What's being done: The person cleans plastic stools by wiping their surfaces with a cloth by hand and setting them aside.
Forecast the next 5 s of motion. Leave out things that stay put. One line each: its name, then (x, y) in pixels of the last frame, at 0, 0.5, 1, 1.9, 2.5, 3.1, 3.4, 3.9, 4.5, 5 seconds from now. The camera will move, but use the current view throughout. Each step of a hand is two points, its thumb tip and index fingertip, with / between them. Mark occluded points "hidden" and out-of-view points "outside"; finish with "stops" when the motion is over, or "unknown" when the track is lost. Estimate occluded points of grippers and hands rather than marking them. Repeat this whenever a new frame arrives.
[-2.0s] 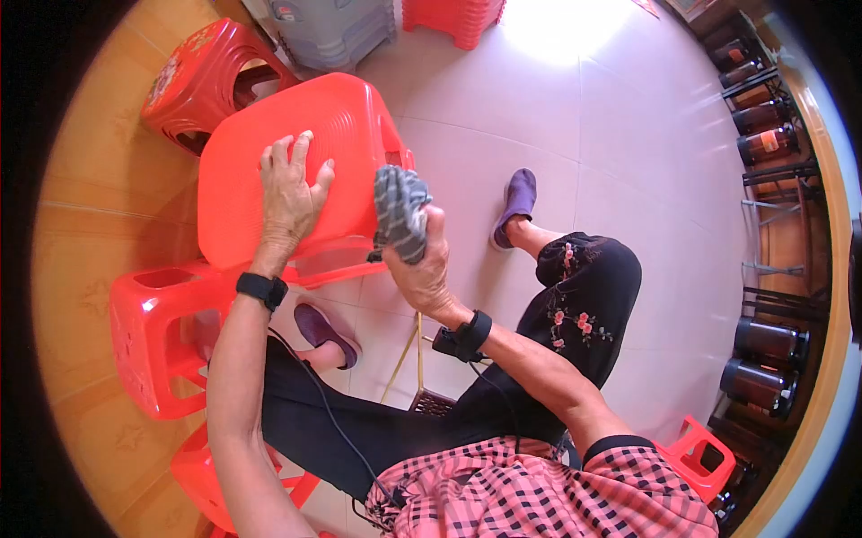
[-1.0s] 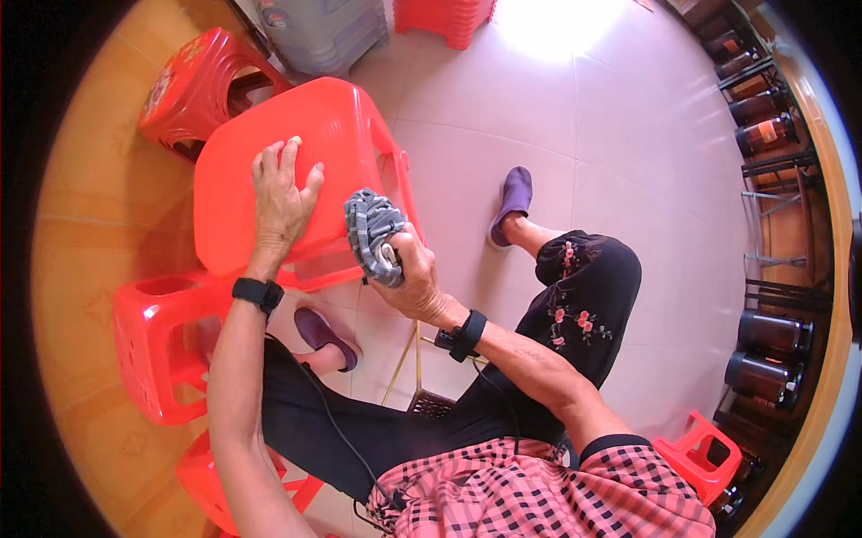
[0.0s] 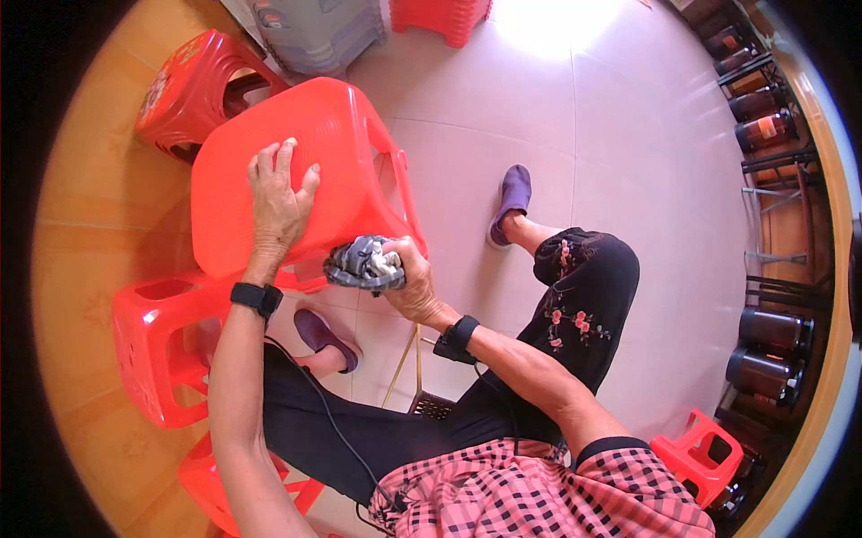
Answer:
grey striped cloth: (364, 265) (401, 281) (401, 283) (338, 233) (352, 215) (332, 260) (315, 291) (231, 297) (325, 257) (250, 292)
left hand: (309, 165)/(291, 136) (312, 159)/(294, 129) (312, 157)/(292, 129) (317, 154)/(292, 127) (271, 188)/(271, 170) (314, 245)/(308, 218) (284, 282)/(279, 249) (209, 288)/(194, 281) (336, 261)/(283, 251) (236, 287)/(215, 281)
right hand: (375, 271)/(384, 246) (404, 279)/(414, 261) (397, 263)/(402, 257) (342, 252)/(352, 214) (365, 220)/(371, 183) (359, 281)/(337, 234) (334, 250)/(327, 223) (339, 186)/(332, 150) stops

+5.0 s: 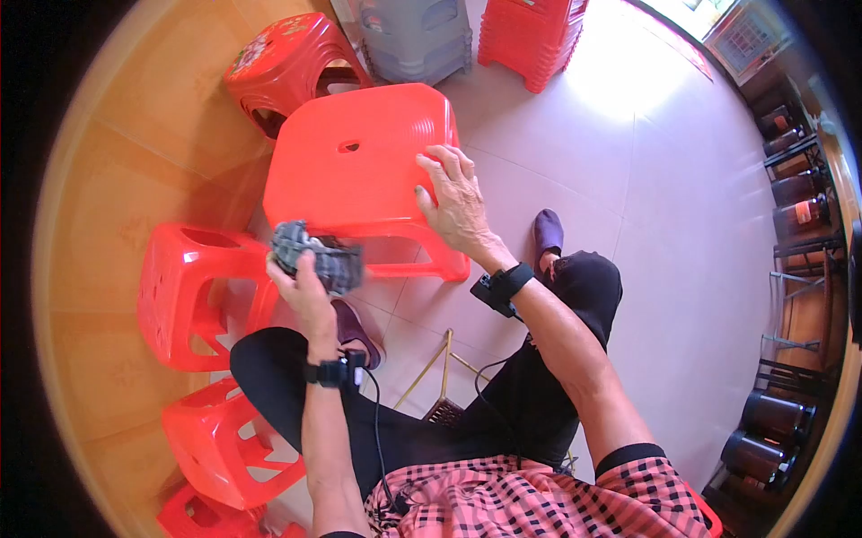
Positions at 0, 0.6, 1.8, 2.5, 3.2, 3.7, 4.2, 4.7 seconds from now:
grey striped cloth: (315, 257) (422, 249) (313, 262) (416, 309) (405, 302) (380, 280) (316, 293) (285, 266)
left hand: (305, 247)/(284, 237) (433, 250)/(390, 231) (298, 250)/(289, 239) (417, 303)/(412, 281) (401, 296)/(395, 277) (385, 301)/(356, 264) (324, 298)/(298, 277) (289, 266)/(261, 254)
right hand: (419, 190)/(423, 157) (421, 188)/(424, 155) (421, 188)/(421, 156) (409, 200)/(420, 156) (395, 226)/(397, 174) (425, 188)/(441, 185) (430, 179)/(444, 179) (430, 177)/(444, 180)

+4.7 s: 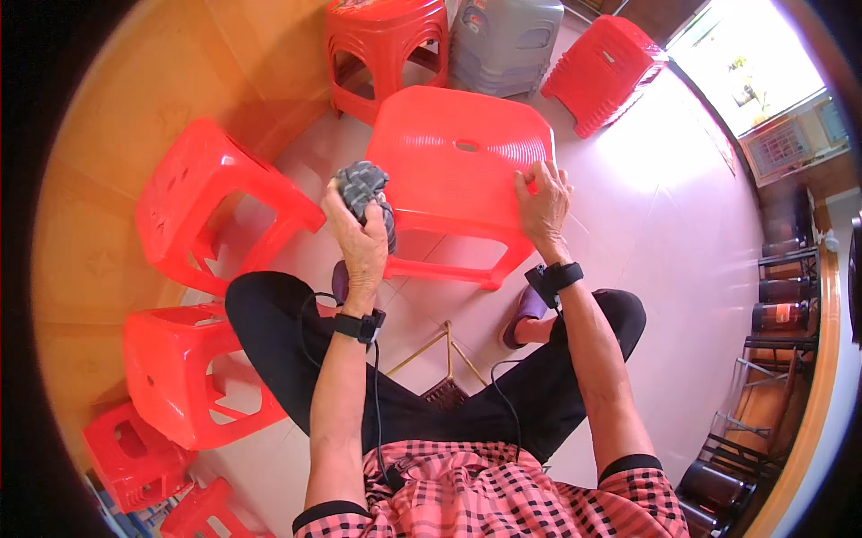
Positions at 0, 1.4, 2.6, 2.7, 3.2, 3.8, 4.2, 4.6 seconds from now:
grey striped cloth: (364, 196) (401, 101) (390, 175) (402, 178) (464, 187) (449, 107) (505, 129) (406, 122)
left hand: (368, 198)/(344, 175) (416, 79)/(416, 55) (387, 161)/(382, 124) (398, 172)/(396, 132) (467, 173)/(471, 138) (459, 99)/(458, 77) (510, 126)/(515, 101) (412, 88)/(402, 71)

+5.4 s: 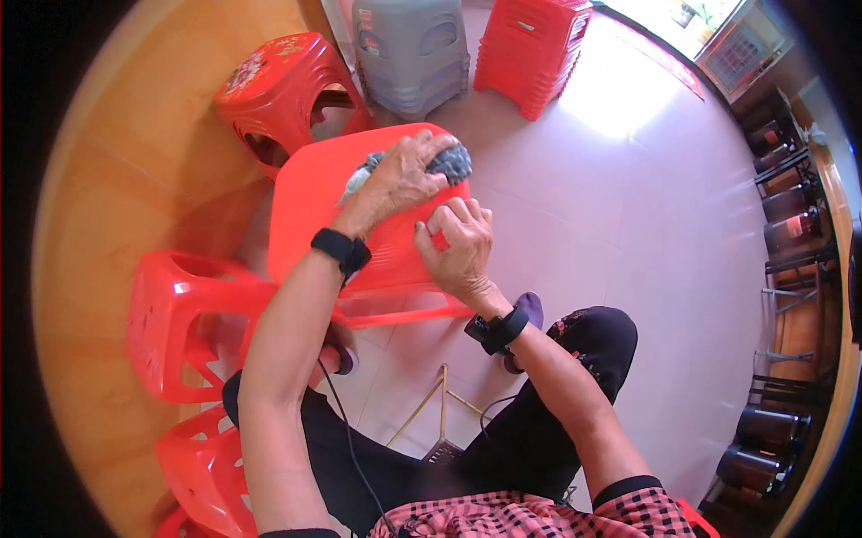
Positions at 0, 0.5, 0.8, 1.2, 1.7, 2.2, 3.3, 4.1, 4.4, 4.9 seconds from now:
grey striped cloth: (420, 168) (381, 219) (361, 235) (295, 198) (332, 244) (315, 185) (367, 218) (382, 248) stops
left hand: (440, 171)/(450, 137) (395, 241)/(405, 196) (370, 260)/(385, 216) (296, 178)/(295, 145) (343, 257)/(340, 217) (318, 156)/(312, 130) (366, 228)/(381, 191) (380, 224)/(370, 189) (367, 220)/(364, 200) (362, 224)/(362, 206)
right hand: (425, 222)/(438, 227) (428, 228)/(442, 234) (431, 223)/(438, 227) (427, 222)/(432, 226) (426, 221)/(433, 226) (422, 221)/(430, 227) (409, 231)/(419, 234) (391, 256)/(414, 191) (393, 252)/(407, 196) (405, 231)/(407, 200)

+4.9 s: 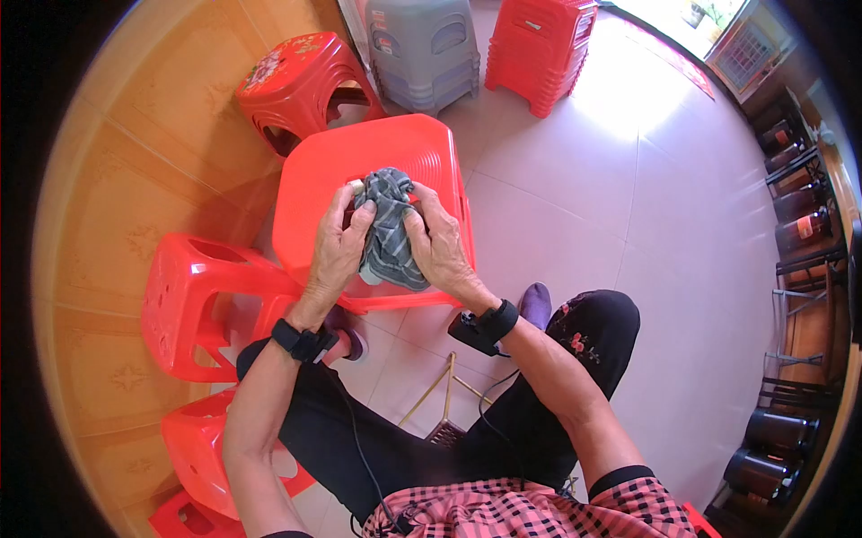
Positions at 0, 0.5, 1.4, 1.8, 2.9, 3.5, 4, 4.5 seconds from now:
grey striped cloth: (388, 226) (385, 231) (385, 228) (416, 190) (424, 209) (358, 153) (282, 194) (292, 229)
left hand: (372, 199)/(373, 184) (366, 206)/(368, 193) (326, 221)/(318, 198) (329, 222)/(317, 199) (326, 221)/(316, 201) (333, 227)/(316, 203) (327, 242)/(320, 221) (284, 248)/(292, 243)
right hand: (411, 207)/(414, 179) (398, 214)/(410, 181) (405, 220)/(411, 175) (428, 160)/(439, 130) (442, 184)/(449, 150) (337, 124)/(352, 101) (274, 197)/(264, 169) (291, 236)/(267, 210)

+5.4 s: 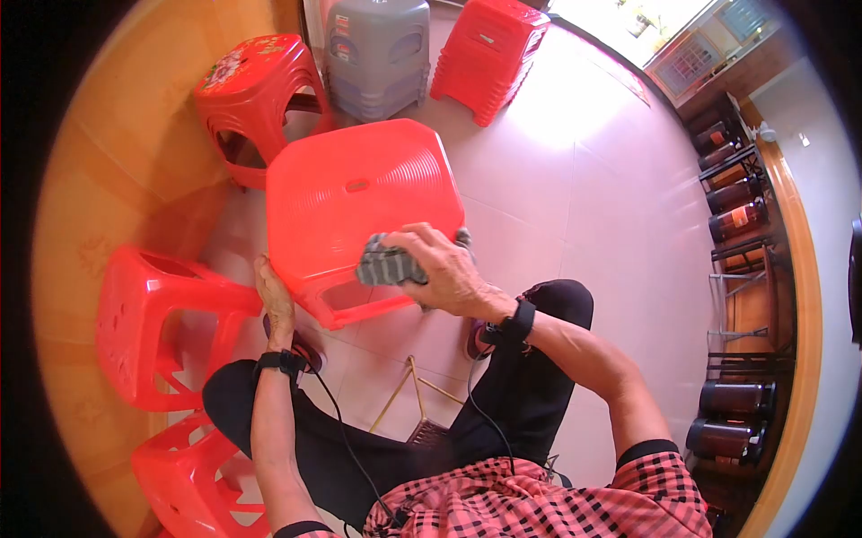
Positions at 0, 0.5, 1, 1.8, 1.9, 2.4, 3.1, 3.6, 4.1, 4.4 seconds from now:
grey striped cloth: (399, 261) (411, 261) (468, 231) (435, 168) (433, 161) (440, 219) (463, 240) (413, 283) (426, 334) (374, 329)
left hand: (259, 254)/(278, 249) (345, 226)/(331, 196) (340, 227)/(332, 200) (344, 239)/(321, 206) (344, 239)/(321, 205) (343, 230)/(317, 200) stops
right hand: (409, 279)/(390, 239) (426, 277)/(419, 235) (479, 224)/(487, 198) (436, 158)/(448, 136) (435, 145)/(447, 132) (443, 208)/(456, 198) (470, 239)/(481, 216) (404, 307)/(410, 286) (423, 327)/(430, 304) (391, 318)/(388, 303)

